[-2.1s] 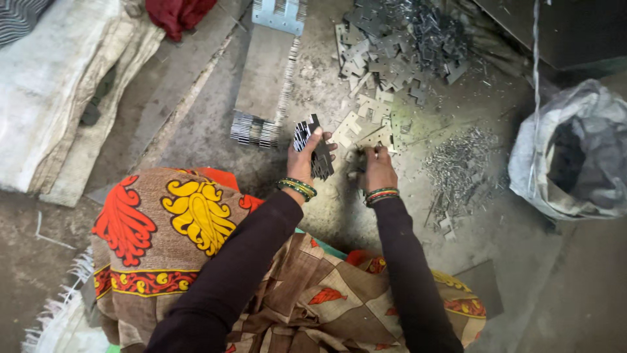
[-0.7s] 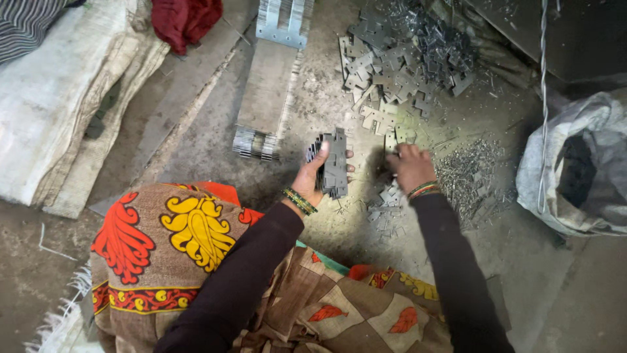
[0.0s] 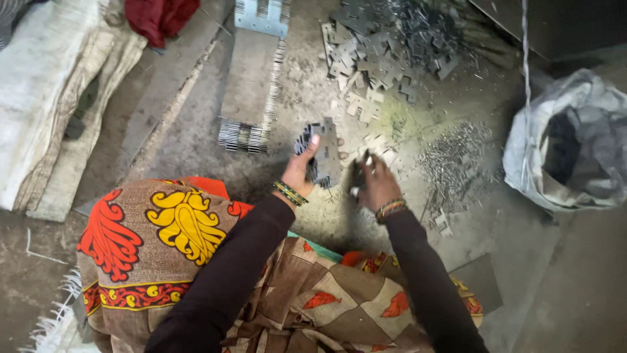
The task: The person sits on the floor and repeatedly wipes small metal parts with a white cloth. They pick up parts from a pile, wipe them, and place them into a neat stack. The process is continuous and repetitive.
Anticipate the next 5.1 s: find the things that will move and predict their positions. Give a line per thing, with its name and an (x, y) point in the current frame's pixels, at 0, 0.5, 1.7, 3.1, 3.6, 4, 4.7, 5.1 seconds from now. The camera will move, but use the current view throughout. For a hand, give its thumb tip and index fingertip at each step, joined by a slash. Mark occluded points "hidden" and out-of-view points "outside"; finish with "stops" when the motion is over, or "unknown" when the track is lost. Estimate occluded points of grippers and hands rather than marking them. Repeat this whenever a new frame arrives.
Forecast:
thick stack of notched metal plates: (320, 153) (327, 164) (334, 170) (294, 156) (294, 172) (294, 174) (294, 157) (301, 160)
left hand: (314, 140)/(331, 139) (328, 150)/(337, 154) (331, 152)/(350, 154) (288, 145)/(305, 134) (266, 159)/(298, 148) (270, 158)/(298, 144) (272, 147)/(299, 139) (279, 150)/(304, 139)
right hand: (362, 195)/(365, 165) (387, 174)/(391, 168) (370, 120)/(377, 94) (355, 164)/(358, 162) (337, 210)/(337, 203) (433, 194)/(449, 187) (342, 158)/(344, 152) (404, 140)/(412, 139)

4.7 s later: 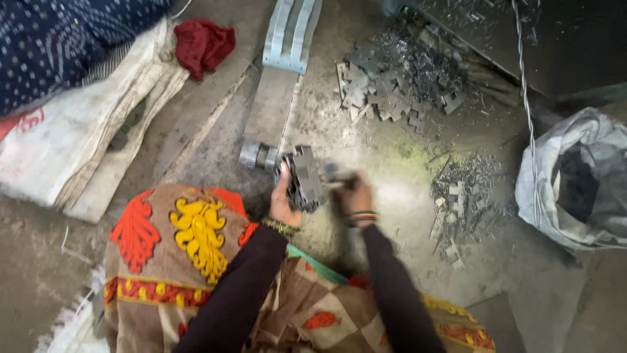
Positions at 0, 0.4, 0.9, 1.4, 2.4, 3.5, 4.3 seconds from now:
thick stack of notched metal plates: (302, 178) (308, 182) (313, 197) (325, 213) (337, 207) (324, 114) (286, 78)
left hand: (282, 169)/(307, 162) (289, 171)/(312, 163) (304, 178)/(324, 178) (329, 189)/(336, 198) (322, 222)/(330, 187) (311, 117)/(309, 88) (275, 96)/(263, 21)
right hand: (348, 184)/(351, 179) (409, 169)/(417, 169) (407, 236)/(412, 228) (355, 209)/(353, 199) (341, 225)/(362, 197) (323, 136)/(341, 97) (308, 76)/(320, 47)

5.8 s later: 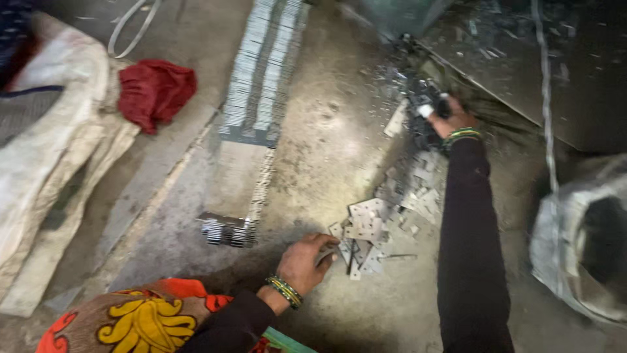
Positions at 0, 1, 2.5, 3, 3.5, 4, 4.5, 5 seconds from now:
small stack of notched metal plates: hidden hidden (303, 274) (302, 274) (305, 282) (306, 282) (316, 288) (308, 280)
pile of loose metal plates: (392, 206) (370, 288) stops
left hand: (333, 258)/(335, 244) outside (315, 256)/(319, 261) (306, 250)/(317, 256) (306, 248)/(326, 264) (313, 252)/(321, 266) (315, 254)/(328, 274) (319, 254)/(325, 265)
right hand: (427, 117)/(450, 99) (358, 295)/(360, 262) (386, 289)/(394, 273) (358, 286)/(369, 274) (385, 274)/(395, 266) (382, 296)/(368, 275) (366, 286)/(372, 269) (392, 267)/(404, 260)

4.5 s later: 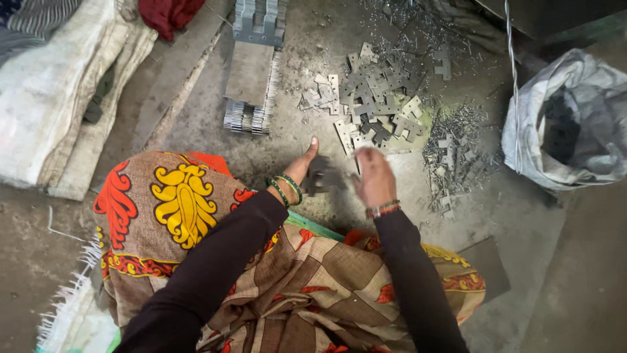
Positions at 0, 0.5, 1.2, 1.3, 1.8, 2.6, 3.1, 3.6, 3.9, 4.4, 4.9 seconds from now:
small stack of notched metal plates: (315, 175) (309, 170) (318, 169) (321, 170) (310, 160) (308, 163) (305, 165) (307, 174) (308, 172) (309, 169) (305, 162)
left hand: (313, 142)/(326, 164) (316, 143)/(323, 158) (314, 142)/(334, 156) (316, 143)/(338, 159) (291, 132)/(319, 146) (314, 146)/(321, 151) (307, 144)/(314, 153) (312, 142)/(318, 161) (313, 144)/(320, 162) (308, 140)/(319, 158) (310, 137)/(315, 152)
right hand: (359, 175)/(364, 157) (382, 167)/(392, 161) (368, 170)/(379, 150) (368, 173)/(382, 156) (343, 172)/(348, 155) (352, 153)/(364, 135) (368, 183)/(367, 160) (349, 183)/(345, 166) (358, 184)/(345, 173) (359, 153)/(339, 139) (370, 169)/(376, 159)

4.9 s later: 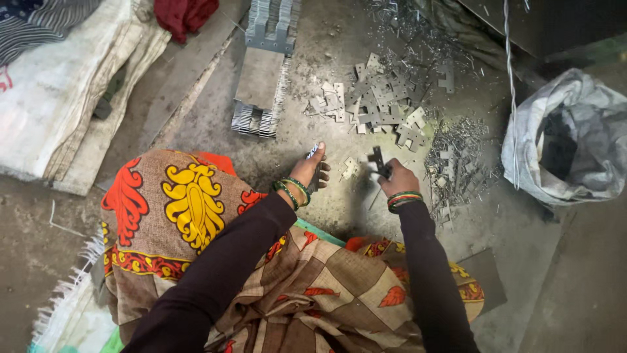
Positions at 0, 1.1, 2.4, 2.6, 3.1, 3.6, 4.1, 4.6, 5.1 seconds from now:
small stack of notched metal plates: (315, 168) (316, 159) (316, 167) (330, 178) (318, 166) (313, 160) (314, 166) (320, 167) (320, 163)
left hand: (322, 143)/(325, 158) (309, 134)/(329, 144) (317, 138)/(327, 153) (333, 152)/(344, 170) (323, 144)/(331, 152) (313, 135)/(323, 147) (311, 138)/(322, 147) (317, 141)/(327, 149) (318, 140)/(328, 149)
right hand: (378, 178)/(385, 168) (338, 108)/(348, 81) (388, 150)/(387, 141) (384, 158)/(381, 139) (414, 176)/(427, 168) (385, 189)/(396, 186) (367, 191)/(380, 189) (429, 178)/(444, 169) (442, 178)/(488, 158)

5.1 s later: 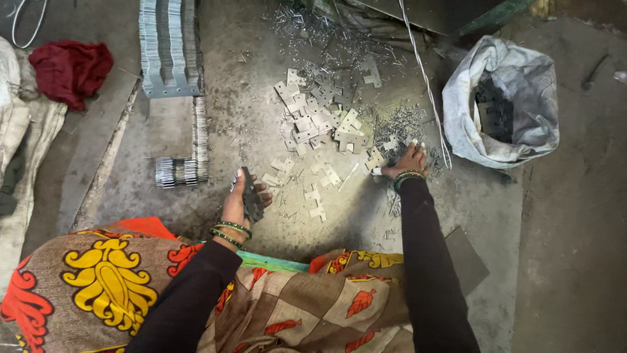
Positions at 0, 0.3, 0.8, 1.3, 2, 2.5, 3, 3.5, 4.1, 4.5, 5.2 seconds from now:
handful of scrap metal plates: (389, 155) (390, 156) (384, 160) (387, 157) (494, 113) hidden hidden hidden hidden hidden hidden
left hand: (238, 174)/(255, 178) (238, 173)/(255, 179) (241, 171)/(257, 177) (242, 172)/(256, 178) (239, 173)/(256, 179) (233, 170)/(249, 175) (225, 172)/(242, 177) (230, 172)/(245, 178) (243, 172)/(262, 175) (236, 170)/(252, 173) (228, 170)/(247, 171)
right hand: (380, 172)/(416, 142) (383, 173)/(414, 144) (386, 171)/(408, 149) (390, 169)/(401, 152) (487, 137)/(513, 122) (325, 200)/(335, 195) (418, 141)/(414, 141) (317, 191)/(330, 174) (338, 143)/(337, 125) (346, 149)/(355, 134) (295, 168)/(284, 156)

